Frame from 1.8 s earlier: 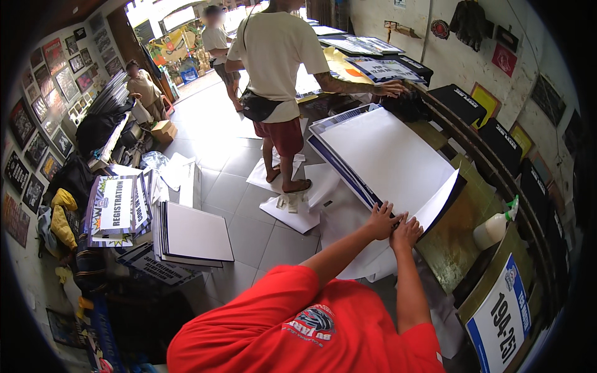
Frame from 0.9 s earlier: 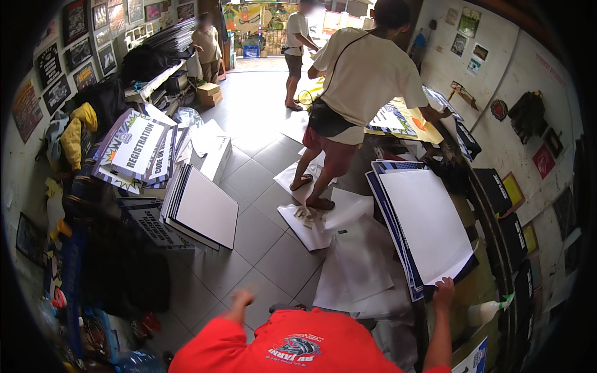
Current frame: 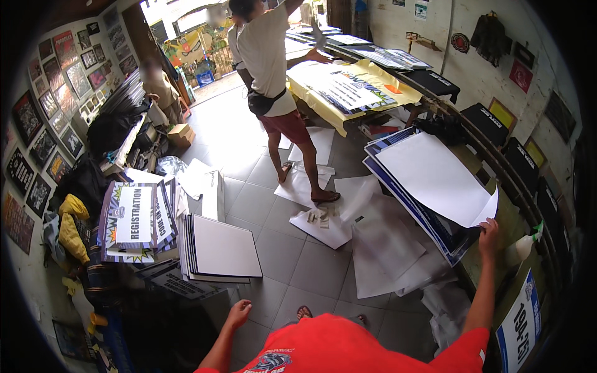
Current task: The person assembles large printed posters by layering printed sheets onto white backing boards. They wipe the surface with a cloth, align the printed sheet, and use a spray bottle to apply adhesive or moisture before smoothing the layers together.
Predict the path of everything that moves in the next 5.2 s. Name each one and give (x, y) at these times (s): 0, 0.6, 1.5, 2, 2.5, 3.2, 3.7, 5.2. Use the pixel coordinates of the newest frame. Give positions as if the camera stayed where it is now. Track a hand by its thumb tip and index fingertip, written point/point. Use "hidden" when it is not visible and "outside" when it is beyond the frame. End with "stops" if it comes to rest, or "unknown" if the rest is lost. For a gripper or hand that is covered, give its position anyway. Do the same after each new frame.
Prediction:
Pokémon pop-up store poster sheet: (436, 177) (439, 173) (440, 179) (419, 151) (404, 124) (366, 187) (331, 257) (356, 269)
left hand: (250, 305)/(250, 302) (309, 311)/(317, 318) (332, 295)/(333, 306) (339, 227)/(333, 229) (402, 179)/(400, 147) (364, 242)/(360, 229) (291, 269)/(287, 259) (300, 277)/(298, 277)
right hand: (483, 228)/(483, 225) (495, 217)/(494, 211) (481, 235)/(478, 228) (479, 193)/(478, 185) (444, 168)/(434, 153) (398, 222)/(388, 215) (318, 244)/(303, 239) (398, 292)/(395, 280)

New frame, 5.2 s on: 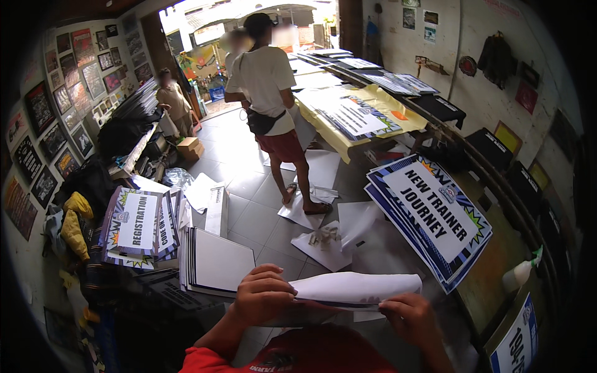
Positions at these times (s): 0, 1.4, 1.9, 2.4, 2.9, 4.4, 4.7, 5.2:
Pokémon pop-up store poster sheet: (345, 294) outside hidden hidden (511, 359) (519, 353) (517, 359) hidden
left hand: (291, 297)/(289, 297) (305, 309)/(306, 305) (527, 306)/(529, 300) unknown
right hand: (386, 318)/(383, 306) outside unknown

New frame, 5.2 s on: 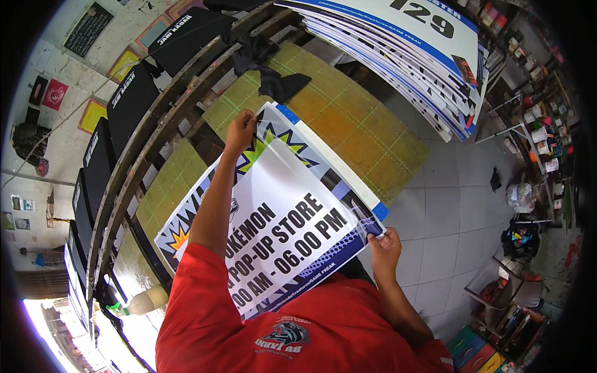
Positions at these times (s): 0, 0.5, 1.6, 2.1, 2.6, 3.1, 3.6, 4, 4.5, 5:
Pokémon pop-up store poster sheet: (269, 214) (274, 212) (283, 219) (282, 213) (280, 214) (283, 215) (276, 214) (273, 213) (271, 211) (291, 216)
black wiping cloth: (281, 85) (281, 85) (281, 85) (281, 85) (281, 85) (281, 85) (281, 85) (271, 87) (265, 61) (265, 61)
left hand: (255, 118)/(254, 119) (260, 127)/(254, 115) (254, 120)/(252, 117) (257, 116)/(252, 117) (260, 117)/(254, 117) (261, 116)/(252, 118) (262, 118)/(253, 120) (267, 120)/(256, 121) (263, 122)/(257, 122) (256, 116)/(252, 117)
right hand: (370, 235)/(377, 230) (376, 227)/(381, 228) (376, 225)/(379, 224) (375, 223)/(377, 222) (375, 224)/(377, 225) (373, 226)/(376, 226) (399, 209)/(403, 203) (291, 93)/(285, 89) (295, 78)/(297, 65) (378, 222)/(385, 221)

